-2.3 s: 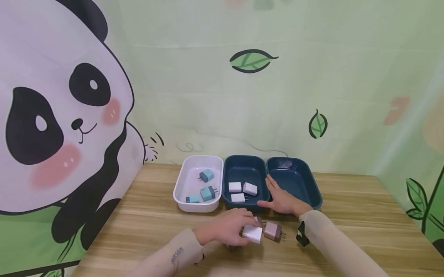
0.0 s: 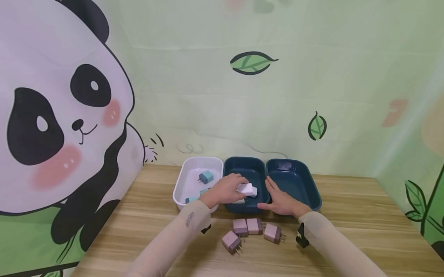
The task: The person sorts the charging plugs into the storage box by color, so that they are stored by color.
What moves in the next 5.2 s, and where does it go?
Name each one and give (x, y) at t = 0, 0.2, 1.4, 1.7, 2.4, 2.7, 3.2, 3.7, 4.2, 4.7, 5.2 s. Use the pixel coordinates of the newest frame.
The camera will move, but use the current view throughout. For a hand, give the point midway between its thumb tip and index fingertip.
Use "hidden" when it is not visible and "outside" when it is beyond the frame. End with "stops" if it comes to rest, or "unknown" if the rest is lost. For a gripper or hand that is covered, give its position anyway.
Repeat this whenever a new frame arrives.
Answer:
white charging plug: (245, 189) (246, 190) (247, 193) (248, 194) (254, 199) stops
left hand: (243, 186) (244, 187) (245, 190) (244, 190) (245, 188) (239, 187) (233, 192) (235, 211) (232, 228) (232, 232) (230, 235)

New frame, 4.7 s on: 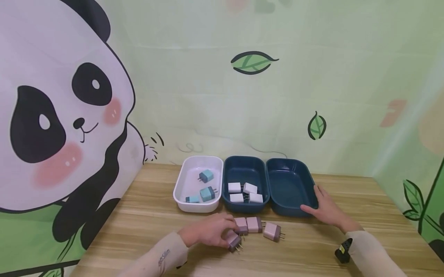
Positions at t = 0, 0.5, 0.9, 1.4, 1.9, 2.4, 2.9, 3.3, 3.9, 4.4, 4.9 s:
pink charging plug: (232, 240) (232, 241) (232, 241) (231, 241) (236, 234) (245, 223) (250, 214) (252, 206) (261, 195) (268, 193) (273, 191)
left hand: (232, 231) (230, 233) (229, 234) (229, 234) (234, 228) (243, 218) (247, 208) (250, 201) (258, 191) (264, 189) (269, 187)

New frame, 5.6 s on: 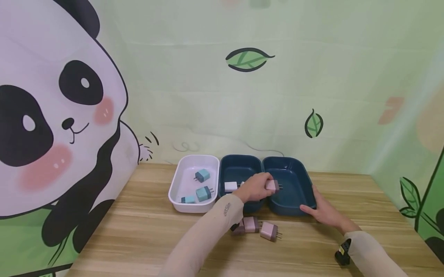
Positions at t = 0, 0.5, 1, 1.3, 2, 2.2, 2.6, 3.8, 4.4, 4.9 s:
left hand: (267, 183) (267, 180) (266, 177) (266, 176) (262, 174) (256, 180) (252, 194) (235, 218) stops

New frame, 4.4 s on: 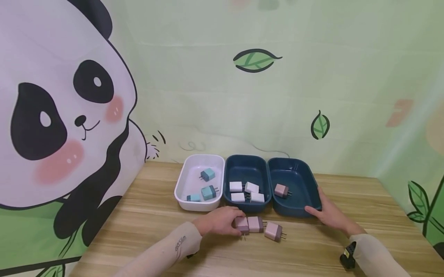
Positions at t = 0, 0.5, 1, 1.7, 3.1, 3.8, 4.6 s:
pink charging plug: (242, 225) (242, 224) (242, 223) (248, 217) (274, 200) (279, 195) (282, 194)
left hand: (239, 219) (239, 220) (239, 218) (245, 212) (269, 195) (274, 191) (276, 189)

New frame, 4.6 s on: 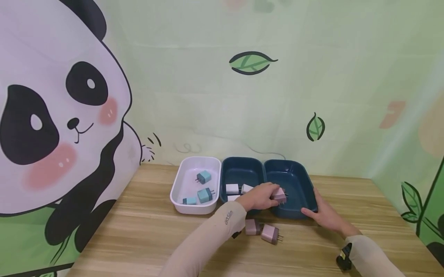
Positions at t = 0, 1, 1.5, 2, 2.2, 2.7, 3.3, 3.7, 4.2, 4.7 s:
pink charging plug: (279, 195) (286, 204) stops
left hand: (273, 191) (266, 194) (256, 209) (252, 217) (250, 219) stops

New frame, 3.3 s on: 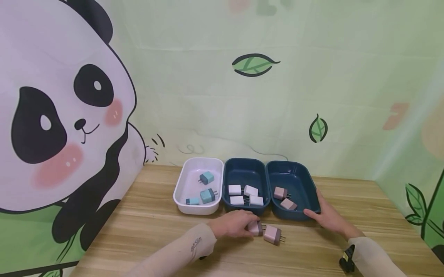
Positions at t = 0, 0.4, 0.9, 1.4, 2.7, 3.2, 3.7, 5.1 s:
pink charging plug: (255, 228) (255, 228) (255, 228) (253, 229) (264, 218) (267, 214) (272, 207) (279, 196)
left hand: (252, 221) (252, 221) (253, 221) (251, 222) (262, 211) (266, 207) (270, 201) (276, 192)

